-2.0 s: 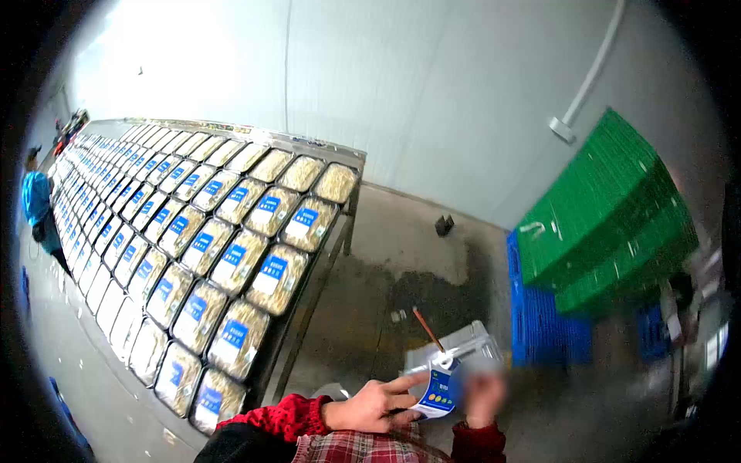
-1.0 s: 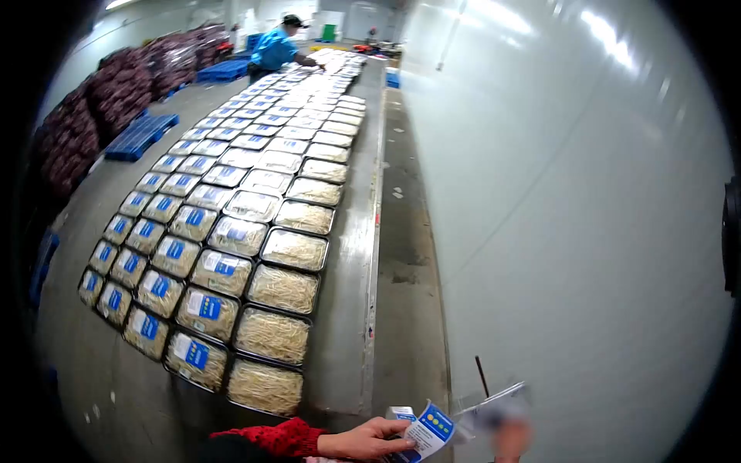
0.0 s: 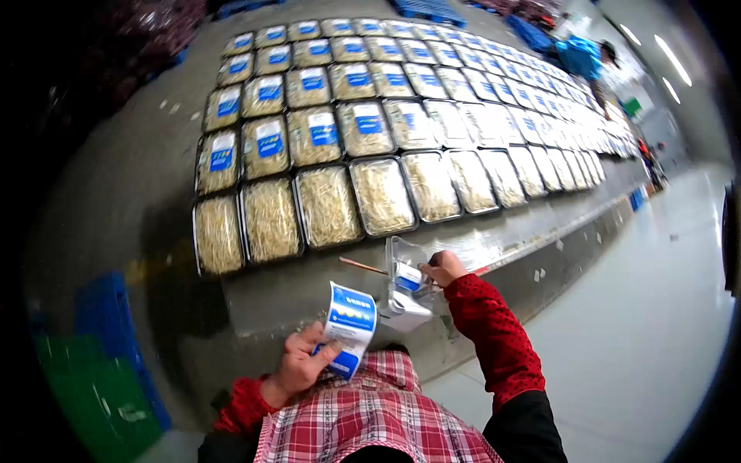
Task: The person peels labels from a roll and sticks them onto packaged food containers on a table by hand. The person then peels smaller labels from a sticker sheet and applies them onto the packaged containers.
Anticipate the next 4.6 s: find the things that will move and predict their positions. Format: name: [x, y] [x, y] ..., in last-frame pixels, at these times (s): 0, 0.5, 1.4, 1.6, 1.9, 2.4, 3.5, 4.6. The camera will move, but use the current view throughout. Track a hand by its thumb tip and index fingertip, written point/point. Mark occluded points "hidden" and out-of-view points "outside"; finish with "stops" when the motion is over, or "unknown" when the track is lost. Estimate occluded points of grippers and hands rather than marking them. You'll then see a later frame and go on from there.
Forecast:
strip of blue and white labels: [347, 329] [420, 316] [265, 346] [251, 337] [225, 311] [220, 332] [249, 320] [263, 323]
blue and white label: hidden hidden hidden hidden [209, 248] [221, 325] [213, 238] [213, 238]
left hand: [338, 348]/[346, 332] [415, 334]/[414, 324] [264, 343]/[268, 344] [252, 336]/[252, 334] [257, 345]/[256, 343] [219, 350]/[213, 320] [252, 326]/[242, 313] [265, 332]/[260, 321]
right hand: [421, 266]/[431, 269] [429, 296]/[407, 278] [280, 339]/[273, 327] [258, 330]/[253, 320] [198, 242]/[199, 238] [217, 306]/[214, 299] [256, 311]/[254, 297] [259, 235]/[263, 209]

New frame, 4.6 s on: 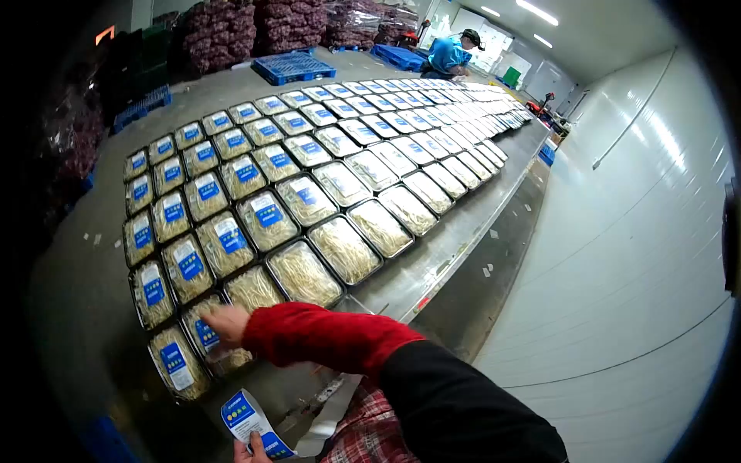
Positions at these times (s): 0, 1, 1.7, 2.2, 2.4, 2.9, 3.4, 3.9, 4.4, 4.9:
strip of blue and white labels: [252, 424] [289, 389] [300, 389] [297, 369] [307, 357] [325, 336] [348, 323] [367, 300] [431, 296] [449, 267]
blue and white label: hidden [288, 383] [248, 295] [259, 303] stops
blue and white label: hidden hidden hidden [293, 353] [306, 348] [308, 272] stops
blue and white label: hidden hidden hidden hidden hidden hidden [342, 320] [348, 246] stops
blue and white label: hidden hidden hidden hidden hidden hidden hidden hidden [421, 300] [388, 226]
left hand: [257, 431]/[250, 423] [293, 396]/[286, 391] [308, 395]/[310, 396] [299, 375]/[292, 370] [313, 360]/[306, 359] [327, 347]/[320, 344] [352, 318]/[343, 326] [369, 309]/[362, 309] [435, 302]/[427, 310] [455, 274]/[450, 275]
right hand: [217, 348]/[210, 322] [297, 382]/[287, 370] [247, 284]/[243, 276] [296, 358]/[283, 345] [317, 352]/[311, 338] [307, 274]/[299, 251] [353, 300]/[346, 290] [348, 246]/[340, 224] [429, 265]/[420, 261] [407, 228]/[394, 214]

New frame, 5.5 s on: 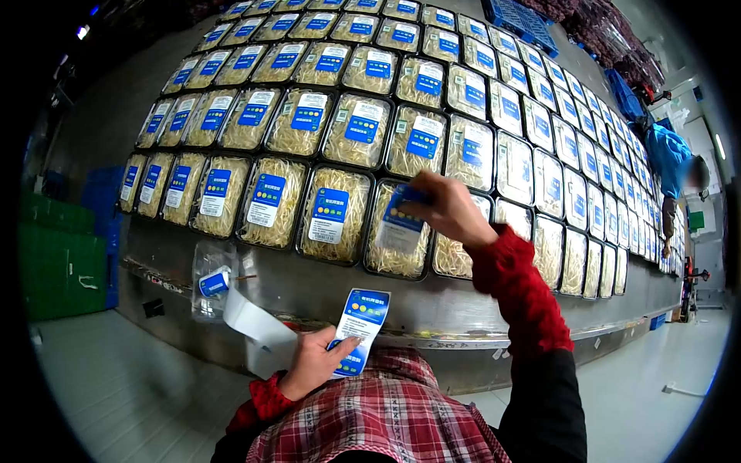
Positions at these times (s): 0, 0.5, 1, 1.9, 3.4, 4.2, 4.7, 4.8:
strip of blue and white labels: [358, 331] [376, 306] [441, 318] [490, 327] [543, 317] [571, 315] [586, 303] [589, 304]
blue and white label: [402, 220] [414, 229] stops
blue and white label: hidden [381, 302] [467, 228] [461, 230] stops
blue and white label: hidden hidden hidden [483, 324] [511, 237] stops
left hand: [357, 341]/[349, 343] [375, 324]/[369, 315] [437, 336]/[430, 329] [489, 337]/[484, 334] [541, 328]/[534, 326] [557, 334]/[549, 332] [583, 317]/[581, 314] [585, 317]/[582, 315]
right hand: [401, 219]/[407, 205] [393, 305]/[393, 290] [468, 219]/[476, 204] [513, 324]/[508, 309] [565, 249]/[568, 236] [597, 287]/[599, 279] [596, 293]/[589, 276] [600, 292]/[594, 280]

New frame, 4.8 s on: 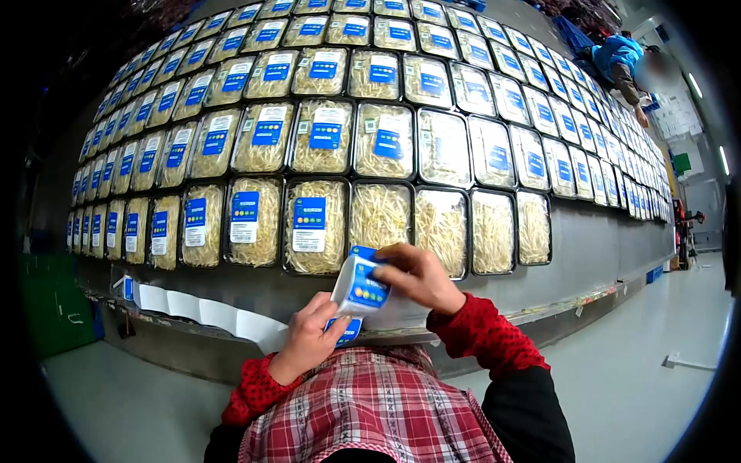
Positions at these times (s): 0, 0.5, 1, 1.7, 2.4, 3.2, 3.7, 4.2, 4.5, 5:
strip of blue and white labels: [357, 296] [385, 326] [362, 313] [402, 295] [411, 294] [435, 287] [450, 296] [411, 317] [189, 437] [171, 439]
blue and white label: [367, 281] [370, 234] [375, 228] stops
blue and white label: hidden hidden hidden hidden [411, 291] [496, 238] stops
blue and white label: hidden hidden hidden hidden hidden [462, 281] [550, 224] [440, 243] hidden hidden
left hand: [349, 319]/[341, 315] [370, 357]/[361, 349] [354, 340]/[351, 328] [387, 319]/[372, 322] [409, 310]/[408, 302] [425, 307]/[421, 296] [452, 313]/[444, 308] [398, 351]/[392, 337] [194, 462]/[183, 439] [172, 444]/[171, 439]
right hand: [379, 275]/[379, 255] [384, 237]/[381, 212] [385, 226]/[390, 194] [453, 233]/[452, 224] [425, 301]/[429, 284] [454, 289]/[452, 269] [550, 220]/[556, 206] [439, 240]/[438, 220] [261, 348]/[255, 338] [150, 288]/[146, 291]

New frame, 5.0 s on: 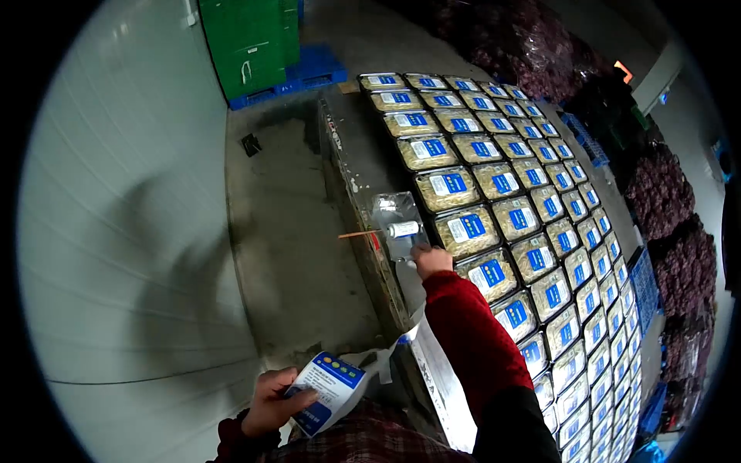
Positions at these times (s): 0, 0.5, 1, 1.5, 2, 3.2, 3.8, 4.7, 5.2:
strip of blue and white labels: [324, 391] [398, 391] outside hidden hidden hidden hidden hidden hidden
clear plastic label roll holder with stick: [399, 228] [456, 290] outside hidden outside hidden hidden hidden hidden
left hand: [315, 394]/[316, 386] [394, 426]/[400, 413] outside unknown
right hand: [422, 262]/[414, 254] [470, 361]/[472, 354] outside unknown

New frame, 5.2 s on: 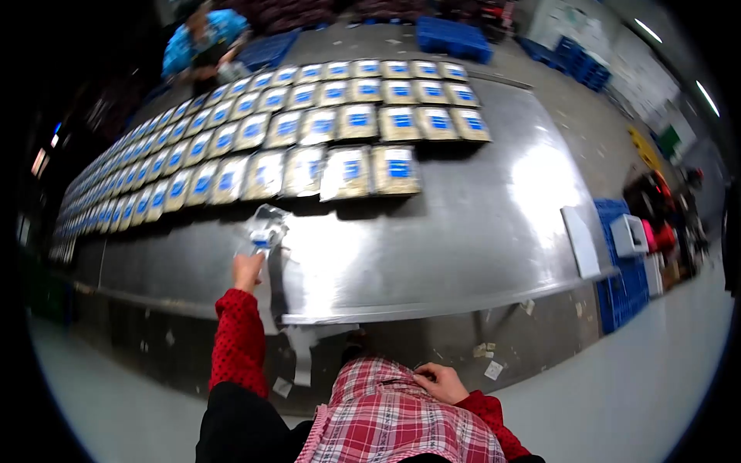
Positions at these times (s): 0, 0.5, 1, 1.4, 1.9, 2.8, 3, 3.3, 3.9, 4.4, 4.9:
strip of blue and white labels: [269, 278] [448, 282] [481, 251] stops
clear plastic label roll holder with stick: [265, 231] [446, 230] [472, 203] stops
folded sheet of small green stickers: [581, 241] [581, 241] [587, 237] [600, 220] [627, 193] [598, 126] [590, 115] [572, 96] [545, 79] [535, 79] [495, 48]
left hand: [263, 251]/[256, 268] [444, 249]/[436, 253] [564, 251]/[575, 233] [597, 218]/[601, 214] [624, 192]/[620, 189] [594, 123]/[594, 123] [587, 112]/[584, 112] [574, 92]/[570, 93] [553, 80]/[544, 82] [548, 84]/[535, 86] [499, 46]/[486, 49]
right hand: [416, 377]/[418, 371] [537, 358]/[536, 355] [585, 270]/[591, 266] [686, 239]/[683, 237] [640, 199]/[635, 201] [612, 130]/[608, 128] [600, 116]/[598, 114] [579, 89]/[579, 91] [552, 66]/[549, 60] [540, 76]/[529, 74] [491, 42]/[489, 41]

